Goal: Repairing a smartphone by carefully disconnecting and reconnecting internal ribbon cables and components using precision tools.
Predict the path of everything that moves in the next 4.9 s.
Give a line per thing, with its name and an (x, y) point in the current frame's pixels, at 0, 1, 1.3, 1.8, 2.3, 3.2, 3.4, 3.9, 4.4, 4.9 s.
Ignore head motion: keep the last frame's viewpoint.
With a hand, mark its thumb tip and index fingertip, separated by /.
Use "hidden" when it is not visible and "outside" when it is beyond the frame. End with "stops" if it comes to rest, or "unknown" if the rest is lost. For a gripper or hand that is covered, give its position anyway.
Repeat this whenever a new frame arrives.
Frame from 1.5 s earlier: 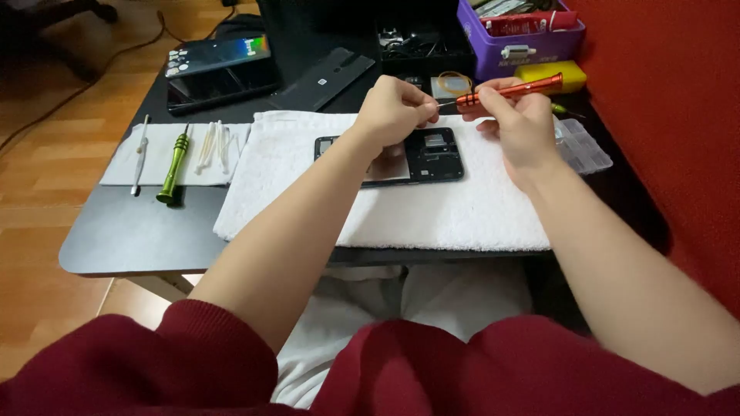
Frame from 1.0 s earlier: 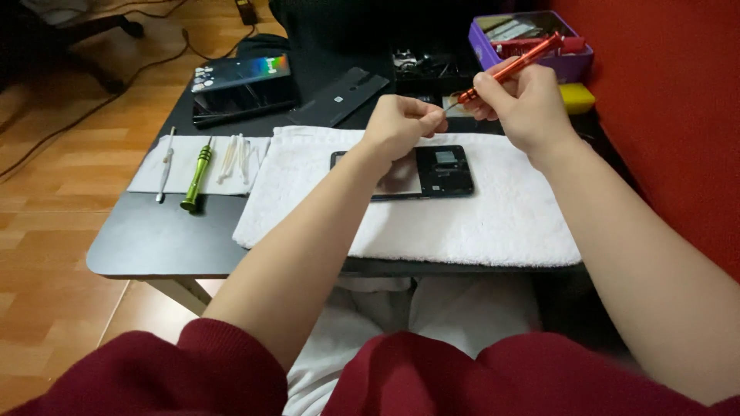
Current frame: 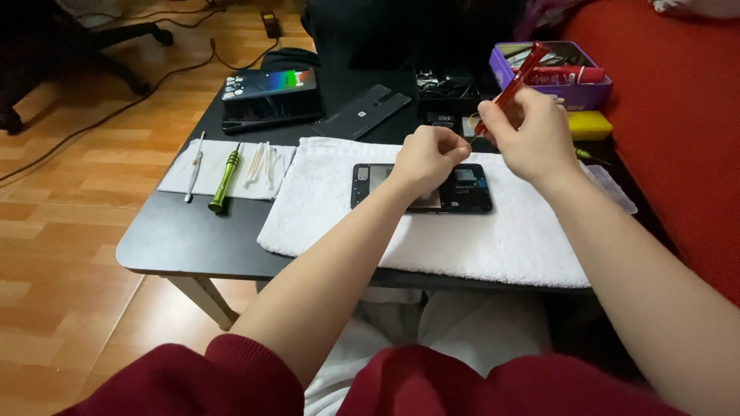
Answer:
red precision screwdriver: (510, 90) (492, 98) (498, 96) (496, 96) (481, 104) (479, 107) stops
left hand: (466, 151)/(468, 148) (458, 160)/(460, 155) (457, 155)/(460, 152) (457, 154)/(458, 153) (456, 162)/(456, 159) (454, 163)/(456, 157) (454, 164)/(455, 159) (455, 164)/(457, 158) (454, 165)/(457, 158) (434, 151)/(458, 164)
right hand: (484, 107)/(487, 115) (464, 115)/(478, 129) (471, 110)/(478, 119) (468, 117)/(470, 113) (460, 127)/(461, 125) (459, 128)/(459, 126) (457, 129)/(459, 126) (458, 129)/(459, 126) (458, 128)/(456, 126) (456, 124)/(459, 125)

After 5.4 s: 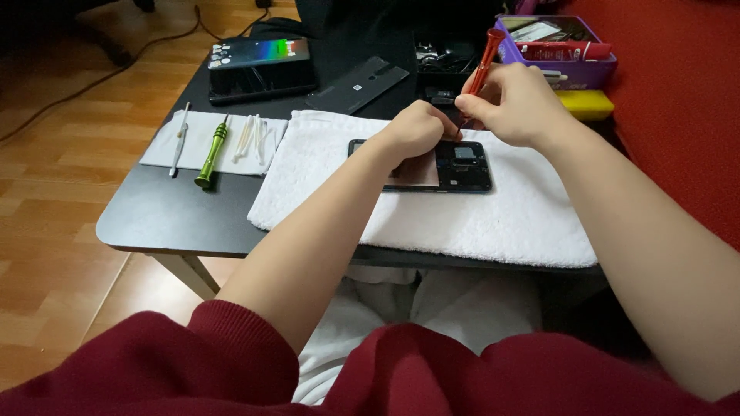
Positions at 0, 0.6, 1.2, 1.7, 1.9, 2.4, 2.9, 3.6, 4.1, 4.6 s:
left hand: (433, 129)/(462, 142) (437, 130)/(462, 142) (478, 131)/(466, 122) (464, 118)/(469, 127) (475, 134)/(466, 122) (469, 124)/(471, 126) (485, 116)/(460, 120) (470, 119)/(472, 110) (470, 106)/(481, 117) (486, 119)/(472, 111)
right hand: (459, 99)/(464, 104) (458, 104)/(462, 109) (453, 96)/(482, 117) (474, 95)/(469, 92) (463, 93)/(483, 97) (475, 90)/(461, 81) (458, 84)/(481, 98) (465, 88)/(475, 80) (471, 87)/(468, 74) (466, 85)/(484, 94)

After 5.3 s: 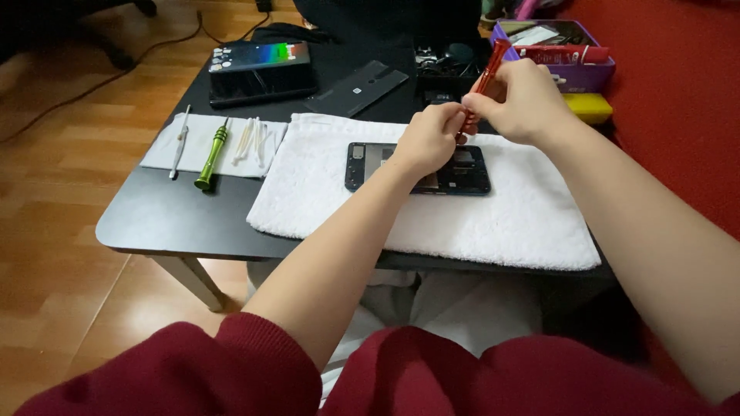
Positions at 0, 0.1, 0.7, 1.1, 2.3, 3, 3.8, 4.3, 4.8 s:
red precision screwdriver: (481, 88) (479, 90) (472, 89) (476, 88) (623, 160) (619, 160) (618, 161) (615, 161) (613, 151)
left hand: (462, 111)/(474, 129) (460, 114)/(472, 115) (469, 120)/(474, 122) (424, 135)/(455, 94) (554, 146)/(574, 155) (566, 177)/(584, 156) (576, 164)/(583, 161) (561, 164)/(569, 154) (434, 95)/(438, 102)
right hand: (466, 97)/(474, 102) (461, 96)/(478, 105) (466, 106)/(456, 101) (455, 100)/(476, 105) (592, 151)/(603, 143) (612, 154)/(606, 145) (614, 152)/(608, 142) (613, 151)/(605, 142) (598, 145)/(598, 138)

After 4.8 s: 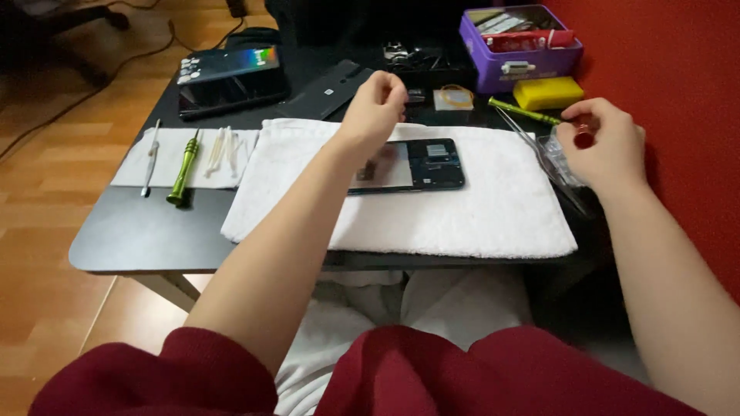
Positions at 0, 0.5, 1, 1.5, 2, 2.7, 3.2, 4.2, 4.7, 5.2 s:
red precision screwdriver: (582, 133) (500, 75) (464, 76) (443, 54) (423, 80) (414, 85) (410, 84) (422, 85) (420, 82) (424, 79)
left hand: (398, 89)/(403, 96) (396, 106)/(399, 101) (398, 108)/(411, 100) (405, 114)/(413, 107) (376, 143)/(408, 125) (384, 143)/(404, 126) (415, 137)/(403, 126) (401, 133)/(415, 119) (424, 129)/(404, 110) (411, 121)/(425, 127)
right hand: (567, 127)/(566, 121) (475, 67)/(469, 81) (434, 72)/(440, 79) (412, 72)/(426, 82) (402, 100)/(417, 107) (395, 112)/(408, 113) (376, 83)/(397, 125) (396, 109)/(402, 128) (403, 107)/(428, 119) (411, 98)/(409, 100)

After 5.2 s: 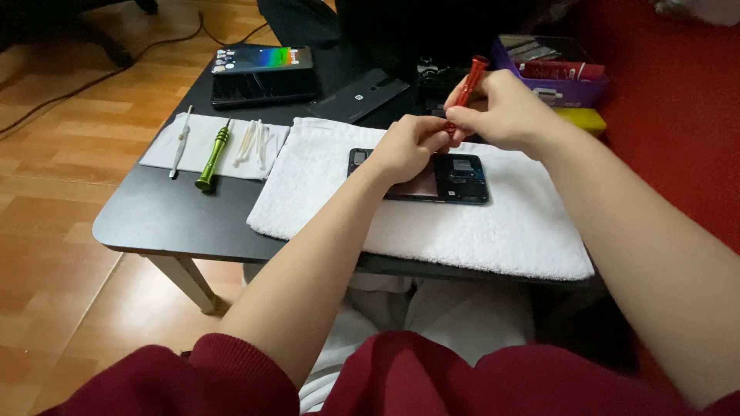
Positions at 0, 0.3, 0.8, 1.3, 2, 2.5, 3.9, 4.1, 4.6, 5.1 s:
red precision screwdriver: (464, 97) (457, 99) (455, 99) (456, 98) (451, 98) (446, 97) (616, 164) stops
clear plastic screw box: (601, 178) (601, 178) (601, 178) (601, 178) (601, 178) hidden (586, 189) (589, 187) stops
left hand: (445, 135)/(458, 143) (458, 140)/(443, 125) (440, 127)/(457, 136) (451, 135)/(450, 126) (442, 139)/(444, 120) (432, 129)/(443, 140) (455, 160)/(460, 158) (457, 157)/(462, 155) (550, 162)/(560, 171) (556, 168)/(579, 174)
right hand: (450, 114)/(447, 115) (430, 108)/(458, 127) (439, 109)/(446, 112) (434, 114)/(450, 113) (420, 119)/(453, 119) (429, 114)/(450, 117) (578, 159)/(588, 151) (593, 157)/(594, 151) (595, 161)/(601, 152) (595, 165)/(601, 154)

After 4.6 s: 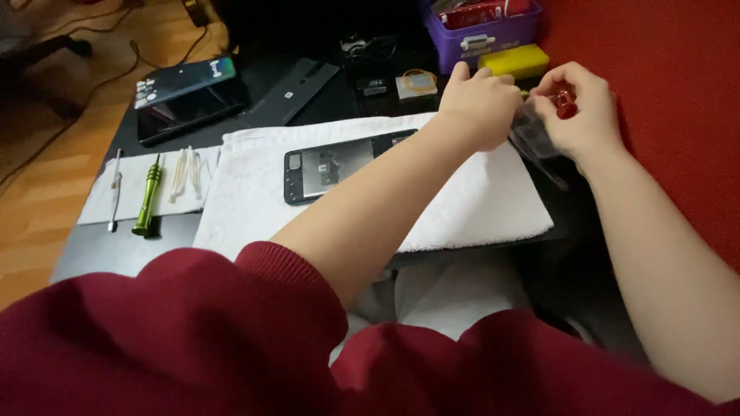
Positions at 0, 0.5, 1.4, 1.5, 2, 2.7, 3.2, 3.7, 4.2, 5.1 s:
red precision screwdriver: (564, 104) (564, 103) (569, 105) (569, 103) (560, 105) (363, 100) (347, 123) stops
clear plastic screw box: (534, 131) (534, 132) (539, 135) (540, 133) (532, 136) (497, 151) stops
left hand: (492, 116)/(506, 121) (500, 120)/(526, 120) (510, 121)/(541, 101) (509, 122)/(542, 102) (460, 117)/(473, 100) (260, 136)/(267, 142) (282, 143)/(289, 143) (280, 141)/(285, 143) (281, 140)/(287, 144) (284, 143)/(292, 144)
right hand: (538, 102)/(540, 92) (539, 107)/(542, 94) (544, 106)/(544, 96) (543, 106)/(542, 95) (529, 106)/(535, 103) (351, 86)/(332, 109) (327, 116)/(314, 117) (324, 123)/(309, 123) (330, 119)/(314, 126) (328, 119)/(310, 120)

